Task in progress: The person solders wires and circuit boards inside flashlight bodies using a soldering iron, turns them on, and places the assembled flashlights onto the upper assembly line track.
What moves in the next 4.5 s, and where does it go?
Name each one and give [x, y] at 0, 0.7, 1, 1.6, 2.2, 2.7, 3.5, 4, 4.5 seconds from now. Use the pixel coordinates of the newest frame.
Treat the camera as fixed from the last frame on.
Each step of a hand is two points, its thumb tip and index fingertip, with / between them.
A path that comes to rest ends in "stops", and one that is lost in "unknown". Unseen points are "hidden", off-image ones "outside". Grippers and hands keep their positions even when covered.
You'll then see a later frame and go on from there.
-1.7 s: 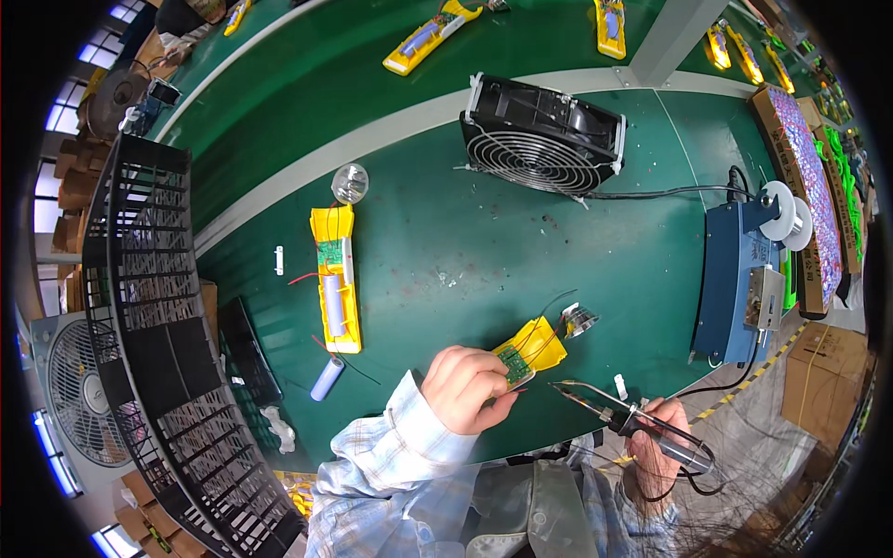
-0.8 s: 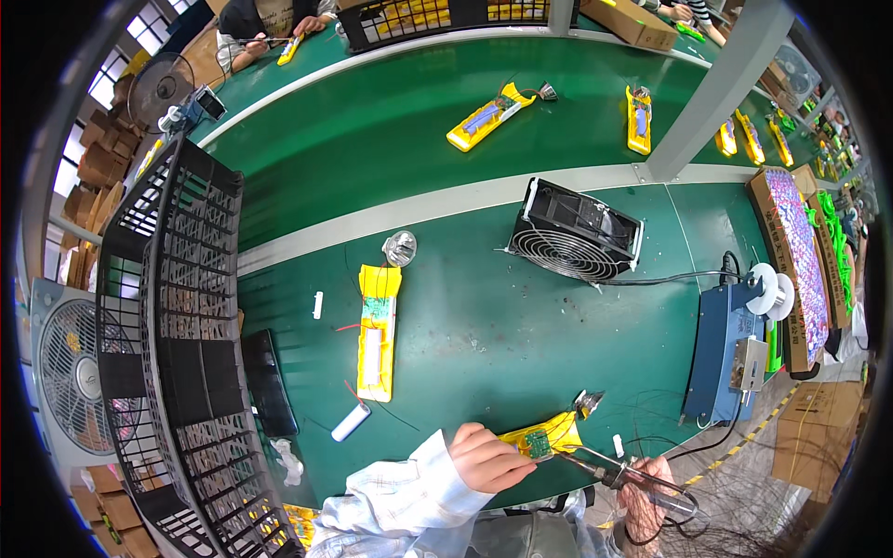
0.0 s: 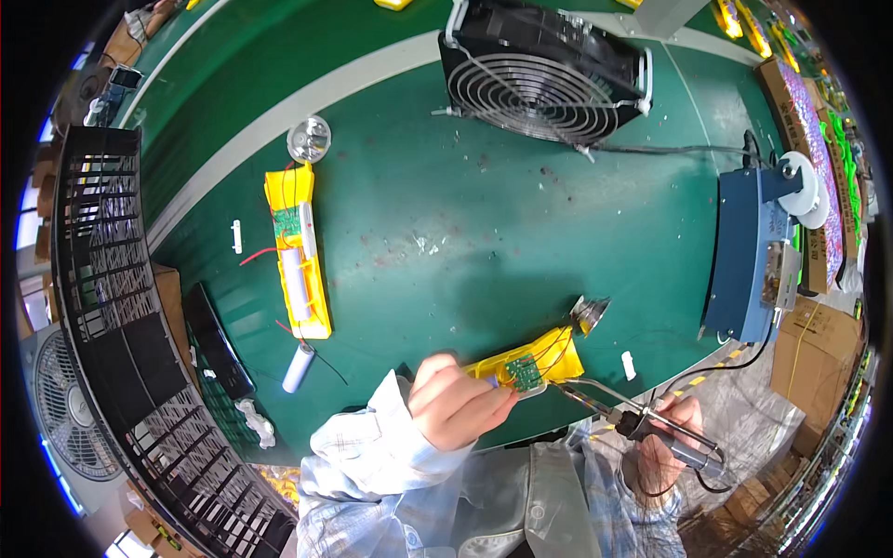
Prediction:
soldering iron: [649, 428] [631, 433] [630, 433] [617, 449] [618, 455] [615, 454] [586, 480] [584, 483] [629, 472]
right hand: [656, 428]/[661, 428] [646, 419]/[647, 433] [645, 418]/[644, 429] [596, 455]/[631, 444] [605, 440]/[631, 451] [586, 453]/[624, 446] [568, 498]/[594, 493] [568, 493]/[585, 485] [606, 474]/[620, 468]

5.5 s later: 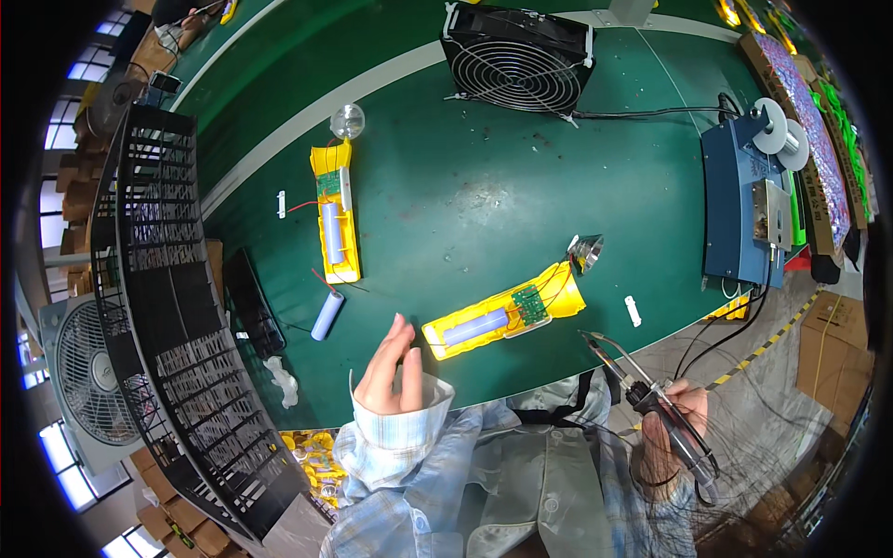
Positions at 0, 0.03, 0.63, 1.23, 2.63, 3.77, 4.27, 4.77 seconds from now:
soldering iron: [656, 407] [656, 407] [651, 387] [650, 377] [635, 372] [635, 370] [631, 365] [643, 372]
yellow flashlight body: [507, 314] [507, 314] [507, 314] [518, 312] [523, 314] [524, 311] stops
left hand: [412, 354]/[407, 341] [412, 354]/[406, 343] [473, 334]/[415, 333] [512, 337]/[515, 327] stops
right hand: [653, 414]/[672, 409] [654, 415]/[673, 410] [630, 395]/[658, 389] [627, 388]/[659, 382] [635, 345]/[642, 368] [617, 358]/[644, 365] [595, 387]/[632, 366] [645, 351]/[656, 372]

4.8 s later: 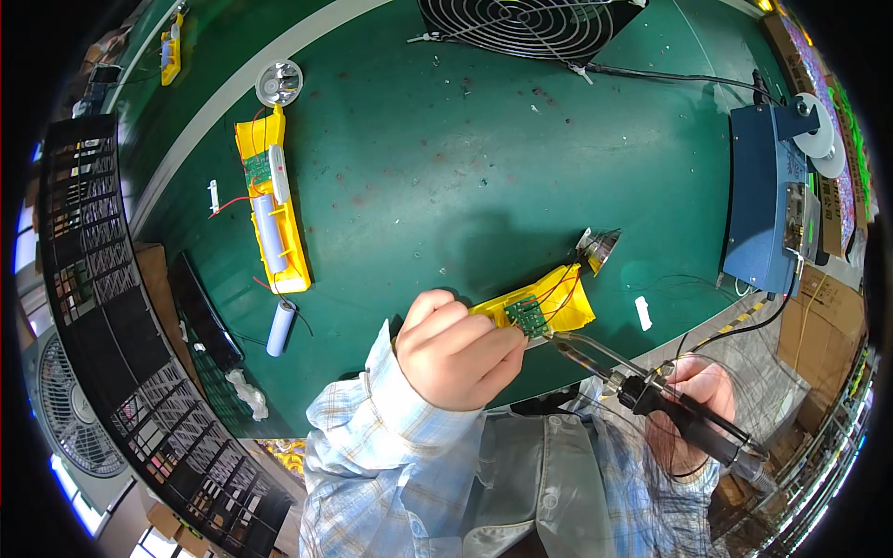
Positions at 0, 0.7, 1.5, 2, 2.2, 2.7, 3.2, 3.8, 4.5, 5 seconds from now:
soldering iron: [656, 402] [644, 397] [644, 392] [687, 408] [696, 418] [746, 408] [741, 383] [710, 267] [684, 239] [689, 254]
yellow flashlight body: [516, 314] [516, 312] [516, 313] [514, 315] [518, 317] [364, 147] outside hidden hidden hidden
left hand: [504, 346]/[509, 341] [503, 344]/[508, 340] [502, 346]/[510, 340] [504, 338]/[509, 340] [507, 339]/[506, 332] [411, 263]/[320, 188] outside [235, 107]/[256, 89] [325, 412]/[295, 395] [336, 378]/[313, 358]
right hand: [662, 381]/[669, 398] [622, 377]/[649, 384] [620, 392]/[644, 382] [684, 424]/[705, 405] [685, 437]/[711, 417] [746, 413]/[749, 410] [722, 366]/[722, 365] [694, 257]/[707, 260] [682, 237]/[685, 242] [688, 247]/[690, 257]

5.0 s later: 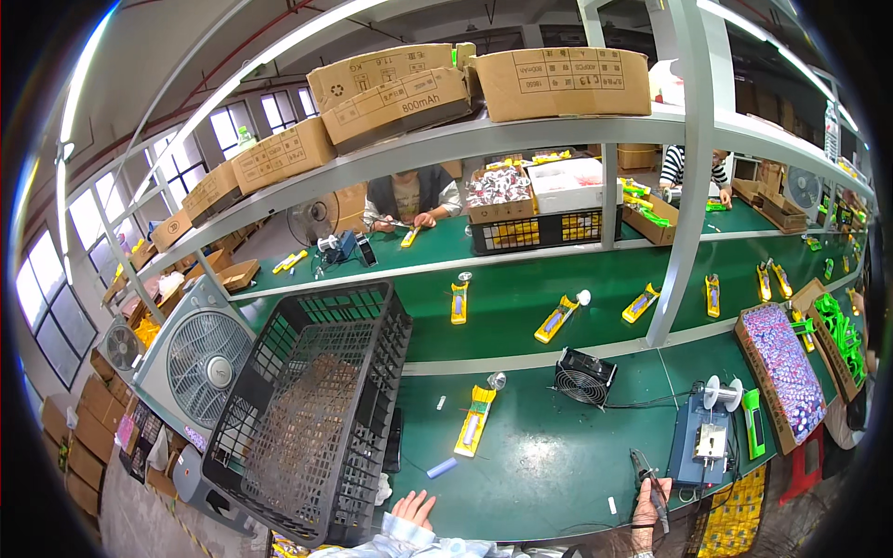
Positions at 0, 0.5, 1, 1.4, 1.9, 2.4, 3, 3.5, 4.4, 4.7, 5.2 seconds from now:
soldering iron: [650, 484] [648, 484] [652, 495] [652, 493] [663, 502] [632, 522] [620, 520] [609, 529] [606, 526] stops
yellow flashlight body: [459, 303] [459, 303] [465, 296] [466, 302] [556, 474] [542, 475] [548, 485] stops
left hand: [426, 517]/[428, 497] [457, 375]/[460, 375] [465, 331]/[462, 326] [463, 333]/[461, 334] [514, 498]/[519, 477] [513, 479]/[518, 467] [546, 488]/[547, 486] [545, 500]/[541, 496] stops
right hand: [648, 480]/[652, 486] [649, 484]/[655, 489] [649, 497]/[655, 495] [650, 488]/[654, 491] [668, 497]/[669, 502] [634, 515]/[637, 519] [619, 515]/[624, 519] [596, 524]/[606, 528] stops

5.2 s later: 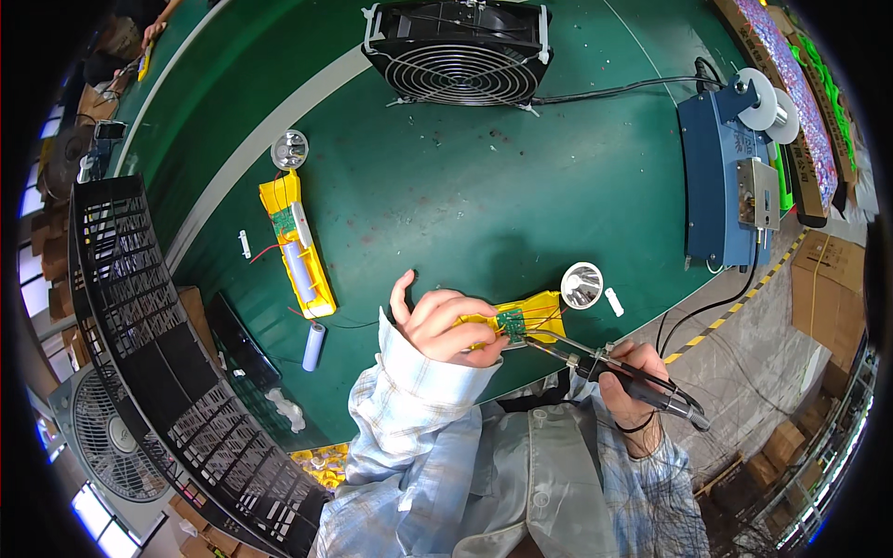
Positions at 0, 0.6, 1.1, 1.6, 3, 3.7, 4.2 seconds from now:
left hand: [497, 339]/[483, 344] [494, 339]/[481, 346] [491, 339]/[482, 344] [494, 340]/[484, 345] [494, 343]/[482, 346] [413, 393]/[393, 397] [427, 326]/[423, 317]
right hand: [598, 376]/[620, 372] [599, 380]/[617, 372] [598, 380]/[617, 372] [596, 380]/[614, 372] [600, 378]/[611, 377] [621, 374]/[638, 379] [624, 371]/[642, 378]

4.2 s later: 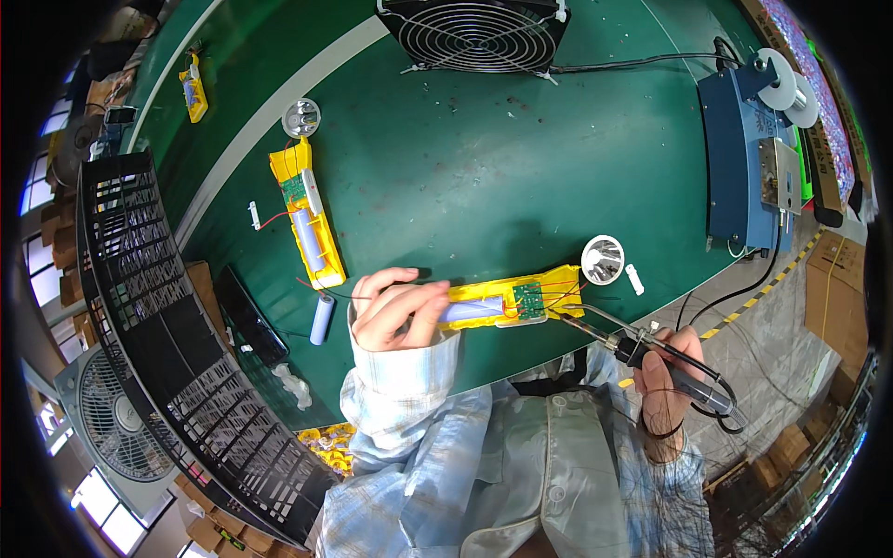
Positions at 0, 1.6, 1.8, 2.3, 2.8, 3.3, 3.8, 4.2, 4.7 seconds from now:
soldering iron: [650, 359] [635, 360] [635, 360] [628, 372] [621, 385] [640, 378] [662, 374] [715, 348] [700, 329]
yellow flashlight body: [505, 303] [513, 298] [513, 299] [514, 298] [512, 297] [514, 297] [508, 301] [439, 222] outside
left hand: [439, 297]/[435, 287] [509, 319]/[504, 317] [509, 319]/[503, 317] [510, 318]/[505, 317] [510, 317]/[504, 318] [514, 313]/[501, 318] [492, 329]/[480, 286] [415, 283]/[374, 238] outside
right hand: [643, 352]/[661, 361] [631, 353]/[641, 359] [629, 353]/[638, 357] [609, 372]/[633, 367] [589, 385]/[623, 379] [624, 380]/[646, 375] [652, 374]/[672, 377] [707, 346]/[715, 351] [684, 316]/[693, 315]

